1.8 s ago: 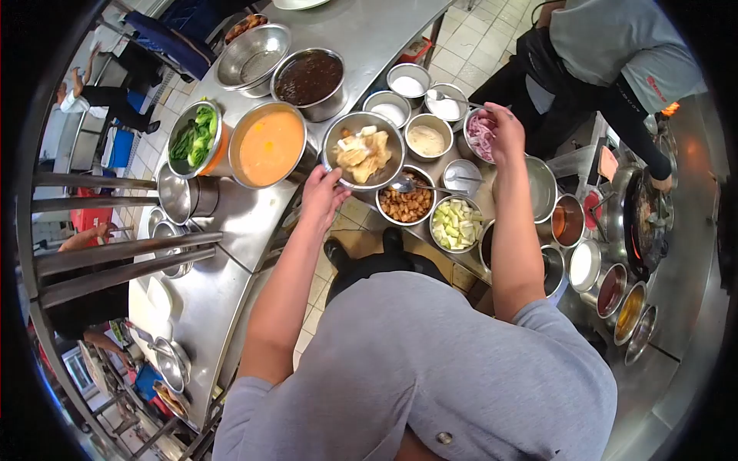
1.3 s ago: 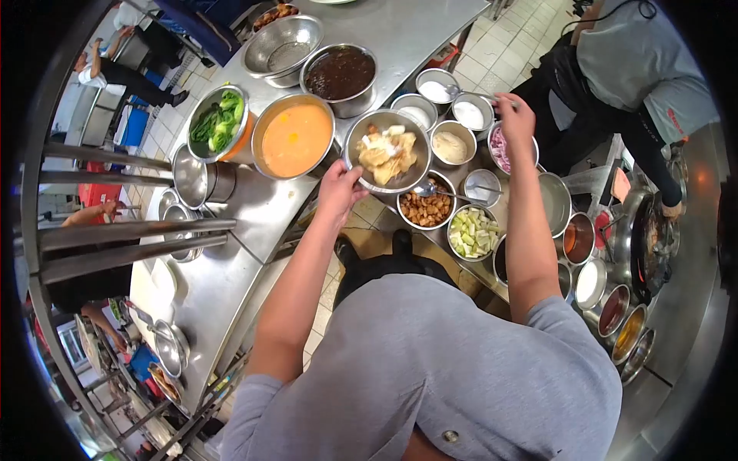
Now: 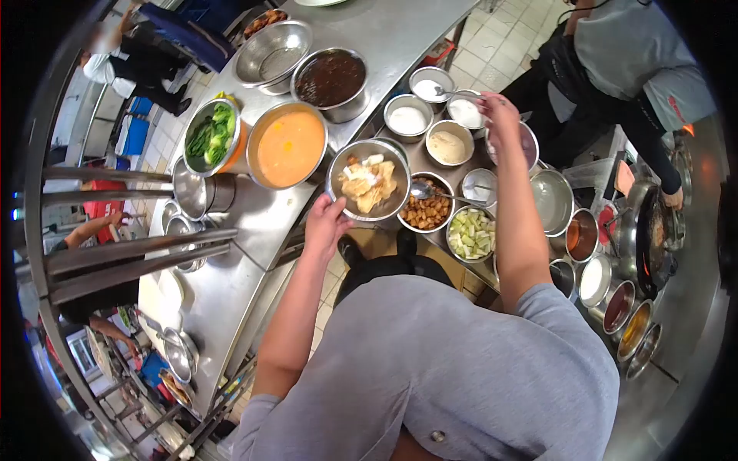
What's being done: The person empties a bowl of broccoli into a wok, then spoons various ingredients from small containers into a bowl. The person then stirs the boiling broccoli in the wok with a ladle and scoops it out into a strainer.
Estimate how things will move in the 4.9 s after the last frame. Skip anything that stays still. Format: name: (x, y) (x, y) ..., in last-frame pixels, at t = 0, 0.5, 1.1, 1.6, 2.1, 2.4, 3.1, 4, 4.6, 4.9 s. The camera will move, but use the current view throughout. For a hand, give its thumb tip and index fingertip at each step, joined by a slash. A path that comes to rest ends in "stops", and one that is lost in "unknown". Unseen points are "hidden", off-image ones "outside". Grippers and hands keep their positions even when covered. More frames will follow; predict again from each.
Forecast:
steel bowl of pale food pieces: (369, 181) (366, 171) (355, 214) (356, 200) (370, 172) (380, 150) (226, 310) hidden hidden hidden
small metal spoon: (458, 96) (451, 89) (433, 88) (452, 92) (457, 97) (467, 127) (423, 163) hidden hidden hidden
long steel ladle with wooden grip: hidden hidden hidden hidden hidden hidden hidden (443, 447) outside outside
left hand: (343, 199)/(341, 202) (341, 188)/(336, 195) (328, 233)/(325, 237) (329, 220)/(326, 224) (343, 186)/(340, 191) (352, 169)/(348, 174) (232, 333)/(230, 329) (310, 290)/(306, 288) (493, 410)/(512, 410) (493, 393)/(511, 389)
right hand: (488, 97)/(482, 96) (478, 90)/(473, 90) (449, 83)/(448, 84) (475, 94)/(469, 91) (487, 99)/(480, 96) (500, 132)/(492, 130) (448, 155)/(443, 148) (396, 376)/(397, 372) outside outside

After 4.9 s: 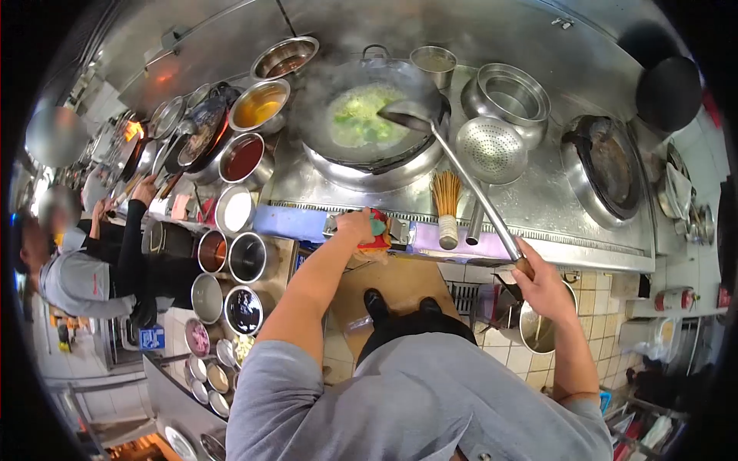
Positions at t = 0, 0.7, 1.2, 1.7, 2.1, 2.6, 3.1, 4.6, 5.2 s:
long steel ladle with wooden grip: (459, 173) (411, 141) (368, 134) (413, 158) (444, 165) (453, 211) (437, 182) (446, 110) (424, 142)
green cloth: (376, 226) (314, 305) (303, 268) (300, 254) (349, 170) (352, 168) (327, 193) (366, 121) (348, 181)
large black wok: (369, 113) (369, 113) (369, 113) (369, 113) (374, 114) (372, 111) (374, 128) (417, 62) (362, 119)
broccoli florets: (367, 119) (367, 119) (369, 122) (359, 118) (371, 119) (373, 116) (373, 144) (485, 155) (485, 155)
left hand: (373, 239)/(363, 216) (309, 303)/(315, 298) (290, 259)/(303, 252) (300, 246)/(307, 242) (337, 149)/(351, 163) (358, 156)/(360, 159) (339, 178)/(340, 183) (384, 125)/(375, 114) (355, 168)/(356, 172)
right hand: (519, 274)/(519, 242) (402, 201)/(412, 183) (367, 157)/(369, 150) (454, 202)/(450, 180) (440, 243)/(449, 234) (442, 292)/(448, 279) (452, 269)/(456, 256) (453, 159)/(458, 141) (440, 226)/(438, 208)

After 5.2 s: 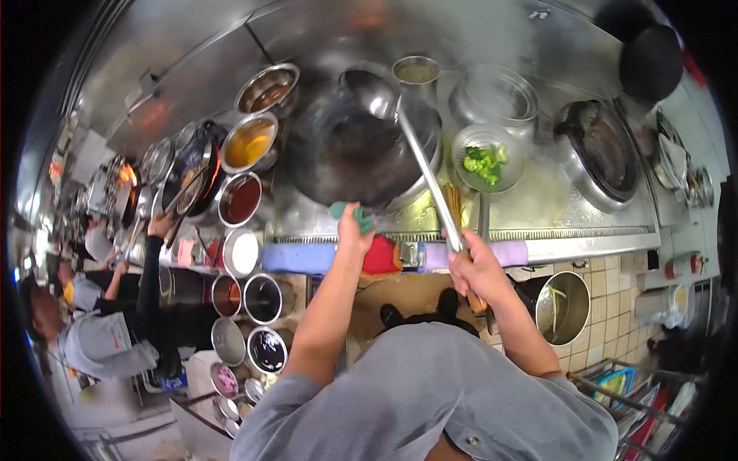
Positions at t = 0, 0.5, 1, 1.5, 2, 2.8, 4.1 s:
long steel ladle with wooden grip: (423, 171) (356, 143) (250, 166) (320, 146) (444, 89) (493, 77) (242, 351)
green cloth: (352, 216) (377, 236) (372, 252) stops
large black wok: (355, 148) (355, 138) (355, 138) (349, 136) (360, 137) (366, 134) (366, 134)
left hand: (357, 202)/(359, 205) (379, 250)/(363, 227) (370, 196)/(363, 189) (357, 196)/(356, 196) (359, 202)/(359, 195) (369, 381)/(369, 378) (354, 401)/(359, 401)
right hand: (451, 256)/(446, 237) (400, 222)/(399, 205) (268, 183)/(270, 182) (346, 186)/(342, 179) (465, 146)/(470, 129) (521, 137)/(524, 146) (282, 368)/(276, 350)

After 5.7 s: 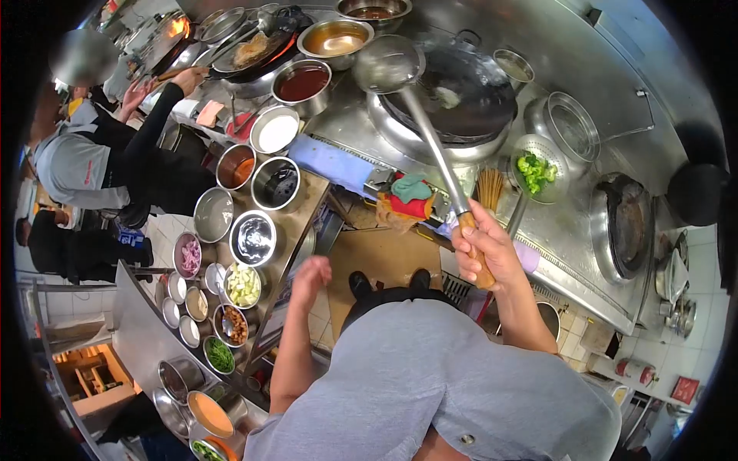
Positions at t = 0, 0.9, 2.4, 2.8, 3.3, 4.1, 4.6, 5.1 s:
long steel ladle with wooden grip: (430, 144) (394, 121) (408, 109) (467, 116) (484, 134) (488, 119) (471, 110) (529, 139)
left hand: (316, 267)/(324, 267) (246, 164)/(247, 163) (330, 158)/(326, 147) (443, 130)/(435, 131) (446, 134)/(437, 135) (445, 132)/(442, 130) (353, 254)/(353, 253) (522, 238)/(520, 226)
right hand: (468, 230)/(457, 199) (436, 197)/(438, 172) (441, 175)/(431, 157) (471, 161)/(477, 150) (483, 167)/(488, 152) (489, 170)/(496, 153) (481, 165)/(488, 148) (516, 202)/(525, 188)

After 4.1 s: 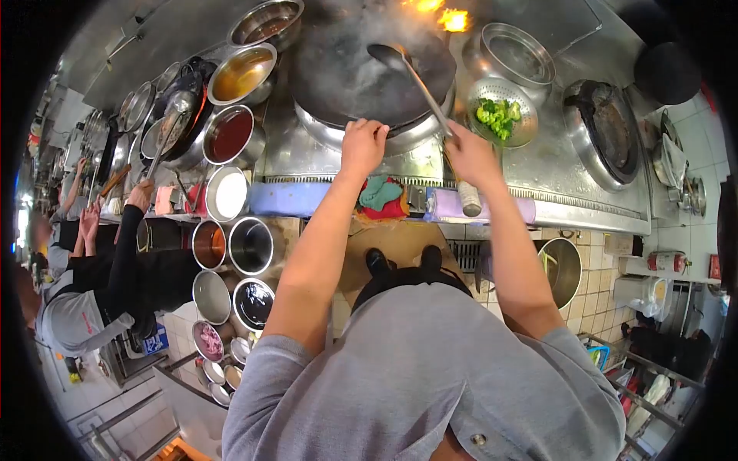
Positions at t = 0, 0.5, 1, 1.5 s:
long steel ladle with wooden grip: (424, 95) (403, 91) (478, 98) (586, 148)
perforated steel strainer: (502, 113) (502, 113) (502, 113) (513, 138)
broccoli florets: (498, 116) (498, 116) (501, 116) (512, 144)
left hand: (385, 128)/(382, 127) (352, 277)/(352, 275) (509, 196)/(502, 183) (514, 207)/(511, 210)
right hand: (448, 149)/(448, 126) (437, 145)/(438, 123) (488, 173)/(493, 151) (590, 219)/(592, 202)

